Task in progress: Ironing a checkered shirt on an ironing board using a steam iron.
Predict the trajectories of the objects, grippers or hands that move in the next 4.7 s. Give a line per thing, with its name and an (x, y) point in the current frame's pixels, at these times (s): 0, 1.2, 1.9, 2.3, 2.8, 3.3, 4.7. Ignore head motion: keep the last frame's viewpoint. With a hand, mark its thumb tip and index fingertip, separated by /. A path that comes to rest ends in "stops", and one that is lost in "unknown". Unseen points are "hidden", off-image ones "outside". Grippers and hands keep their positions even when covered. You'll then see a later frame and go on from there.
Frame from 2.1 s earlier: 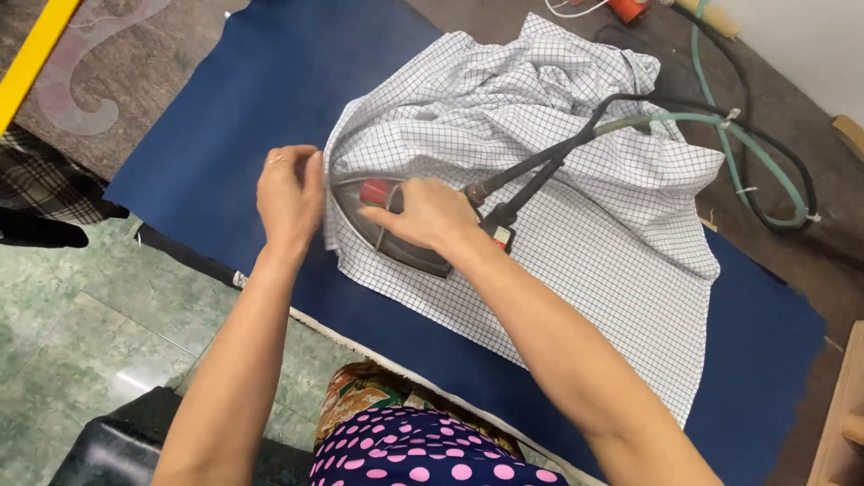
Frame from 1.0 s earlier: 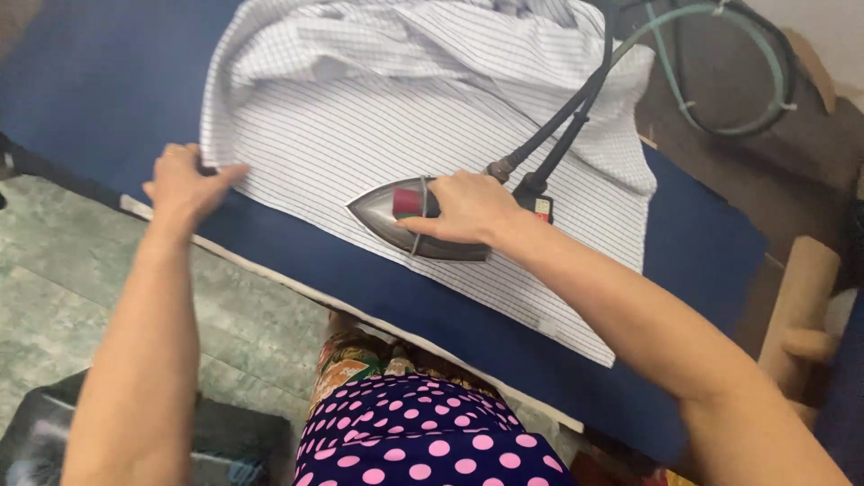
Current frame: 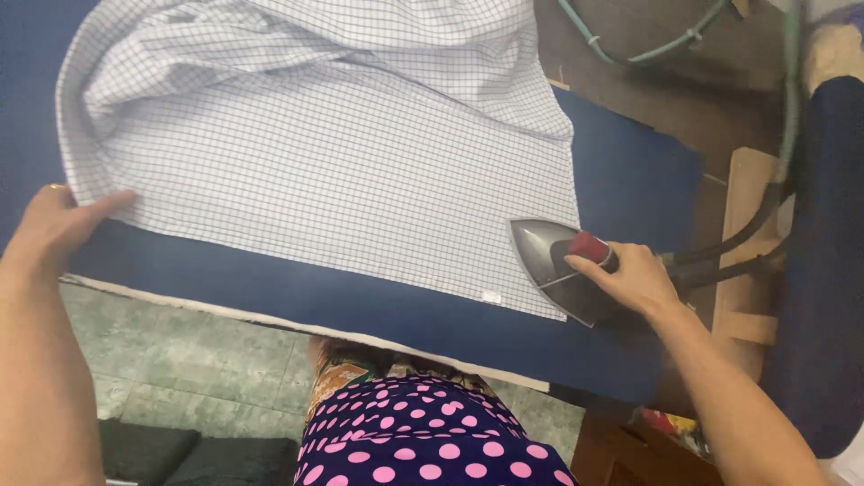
steam iron: (583, 270) (190, 142) (539, 208) (631, 203) (652, 178) stops
white checkered shirt: (331, 142) (336, 118) (332, 116) (346, 117) (340, 130) (350, 122) (356, 174)
left hand: (131, 197)/(112, 210) (128, 212)/(104, 224) (117, 199)/(113, 210) (126, 189)/(112, 204) (129, 186)/(106, 205) (117, 160)/(95, 158) (139, 157)/(116, 168)
right hand: (569, 258)/(592, 278) (116, 112)/(189, 128) (533, 159)/(555, 200) (646, 159)/(655, 200) (695, 153)/(696, 169) (558, 283)/(570, 296) (565, 80)/(555, 99)

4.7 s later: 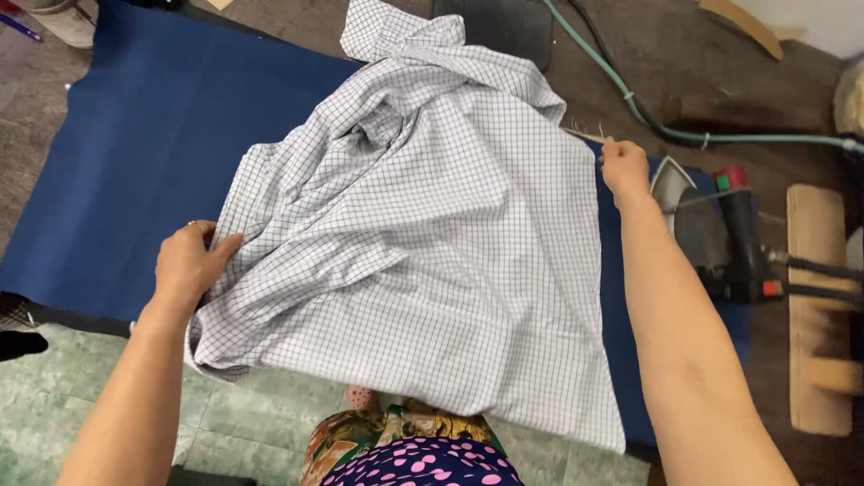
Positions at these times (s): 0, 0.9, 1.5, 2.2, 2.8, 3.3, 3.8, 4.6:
white checkered shirt: (419, 236) (389, 216) (422, 231) (500, 232) (360, 219) (361, 240) (378, 239) (374, 231)
left hand: (239, 234)/(220, 244) (145, 82)/(145, 93) (314, 160)/(329, 148) (407, 170)/(406, 162) outside (254, 190)/(212, 172) (148, 203)/(160, 212) (215, 209)/(218, 189)
right hand: (609, 138)/(600, 154) (653, 206)/(650, 203) (451, 129)/(440, 123) (649, 177)/(625, 150) (496, 1)/(391, 12) (157, 52)/(140, 72) (511, 193)/(519, 183) (556, 212)/(585, 213)

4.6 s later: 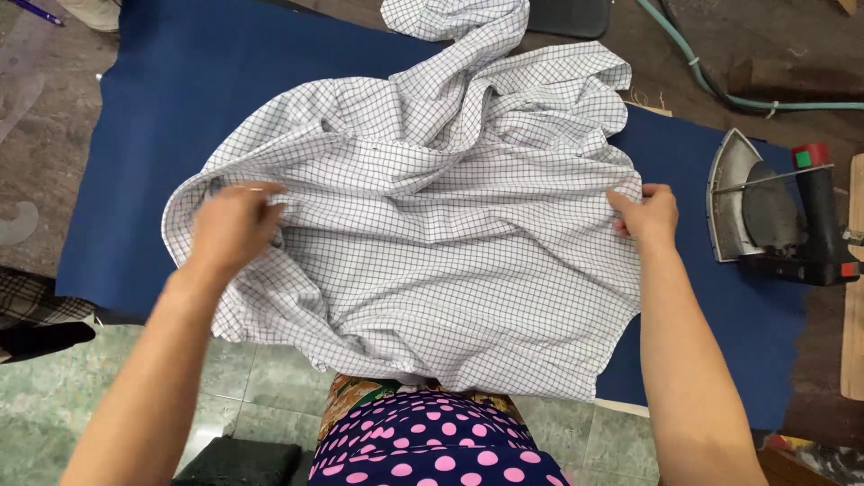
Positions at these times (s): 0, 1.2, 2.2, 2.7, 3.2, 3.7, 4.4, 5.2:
left hand: (268, 209)/(270, 188) (291, 273)/(277, 266) (261, 222)/(252, 220) (245, 147)/(246, 141) (227, 195)/(211, 209) (213, 245)/(189, 229) (245, 200)/(190, 162) (287, 231)/(283, 206)
right hand: (610, 195)/(639, 194) (598, 314)/(621, 320) (650, 269)/(662, 268) (637, 149)/(648, 147) (450, 234)/(442, 221) (295, 320)/(283, 286) (296, 328)/(289, 297) (603, 176)/(612, 165)

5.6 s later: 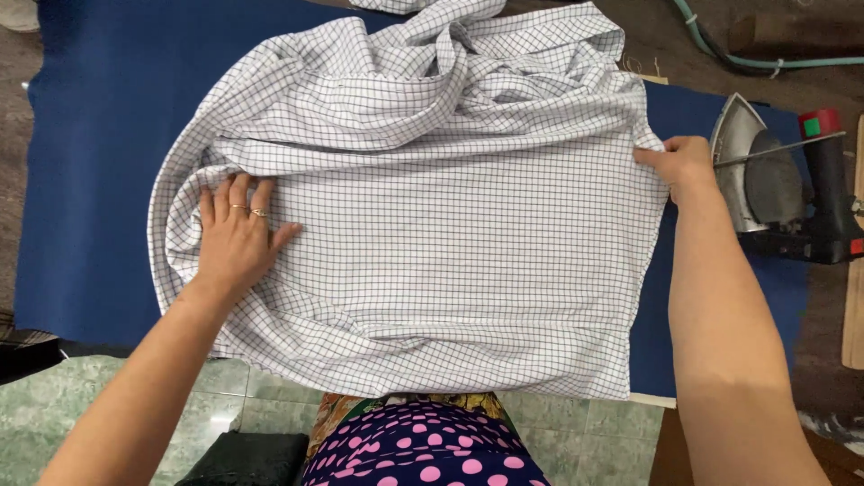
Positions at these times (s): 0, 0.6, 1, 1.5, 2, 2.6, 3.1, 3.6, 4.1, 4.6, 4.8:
left hand: (296, 226)/(265, 179) (257, 290)/(253, 271) (268, 301)/(239, 293) (263, 294)/(238, 277) (318, 289)/(325, 279) (252, 237)/(248, 207) (228, 174)/(189, 153) (212, 176)/(189, 149) (198, 157)/(162, 113) (326, 223)/(304, 176) (337, 224)/(309, 177)
right hand: (635, 149)/(659, 154) (643, 265)/(659, 271) (627, 314)/(633, 333) (630, 315)/(637, 324) (590, 274)/(609, 251) (594, 260)/(620, 231) (562, 248)/(588, 218) (206, 297)/(200, 253) (219, 267)/(217, 230) (550, 208)/(566, 172) (731, 194)/(770, 161)

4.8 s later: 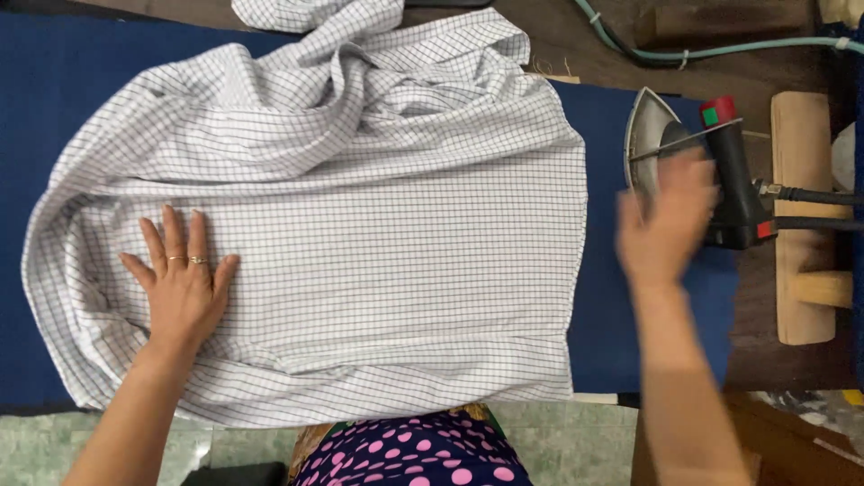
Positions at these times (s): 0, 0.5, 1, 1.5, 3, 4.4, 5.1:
steam iron: (702, 169) (690, 169) (579, 287) (564, 301) (494, 274) (202, 274) (162, 258)
white checkered shirt: (317, 223) (317, 223) (317, 223) (317, 223) (317, 223) (334, 235) (316, 236)
left hand: (238, 261)/(201, 215) (305, 399)/(286, 366) (292, 396)/(286, 381) (264, 356)/(247, 339) (106, 311)/(108, 288) (63, 205)/(48, 209) outside/(7, 206)
right hand: (633, 194)/(662, 160) (704, 127)/(703, 159) (580, 303)/(581, 274) (539, 338)/(573, 313) (441, 289)/(482, 280) (86, 304)/(180, 286) (48, 273)/(155, 253)

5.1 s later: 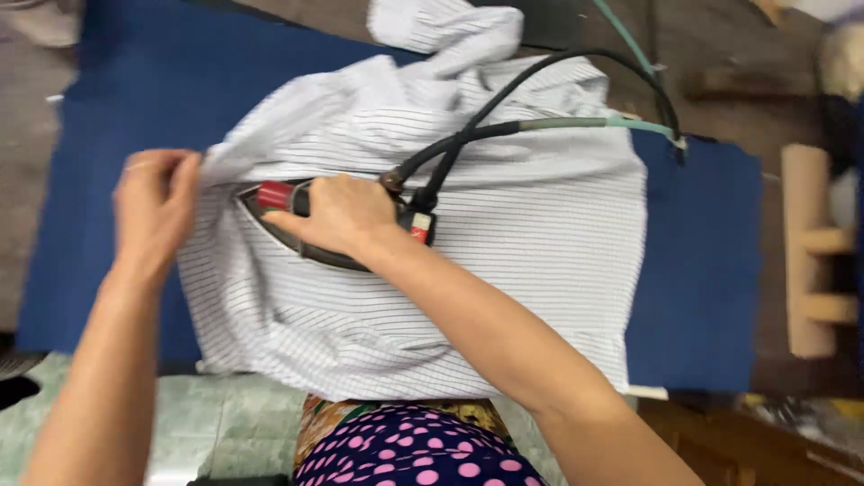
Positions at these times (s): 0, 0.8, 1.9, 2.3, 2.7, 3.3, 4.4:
steam iron: (331, 220) (676, 245) (588, 301) (665, 310) (731, 276) (760, 255) (760, 255)
white checkered shirt: (425, 223) (387, 220) (403, 232) (371, 223) (377, 218) (413, 222) (448, 237)
left hand: (196, 163)/(196, 163) (176, 239)/(164, 248) (230, 276)/(190, 285) (188, 267)/(172, 316) (192, 260)/(170, 309) (256, 291)/(214, 293) (303, 275)/(305, 258)
right hand: (268, 217)/(328, 215) (668, 200)/(685, 233) (554, 328)/(587, 311) (645, 326)/(665, 310) (731, 252)/(740, 263) (641, 294)/(652, 291) (635, 172)/(628, 185)

